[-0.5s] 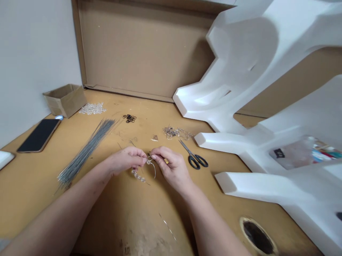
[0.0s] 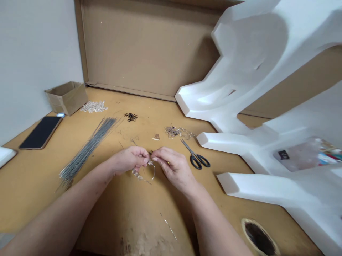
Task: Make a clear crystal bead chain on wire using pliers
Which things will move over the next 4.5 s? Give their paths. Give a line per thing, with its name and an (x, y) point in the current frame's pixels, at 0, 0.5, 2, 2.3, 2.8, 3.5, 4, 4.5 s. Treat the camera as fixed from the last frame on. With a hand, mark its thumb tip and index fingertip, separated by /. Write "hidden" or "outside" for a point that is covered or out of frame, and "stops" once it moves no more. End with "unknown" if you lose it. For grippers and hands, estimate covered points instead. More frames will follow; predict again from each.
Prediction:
clear crystal bead chain on wire: (144, 170) (147, 170) (149, 173) (148, 173) (150, 174) (149, 170) stops
yellow-handled pliers: (159, 159) (165, 166) (167, 168) (169, 166) (164, 164) (163, 160) (163, 159) (163, 157)
left hand: (149, 162)/(147, 161) (150, 160)/(150, 160) (154, 158)/(156, 159) (152, 160)/(156, 159) (151, 161)/(153, 160) (151, 160)/(148, 162) stops

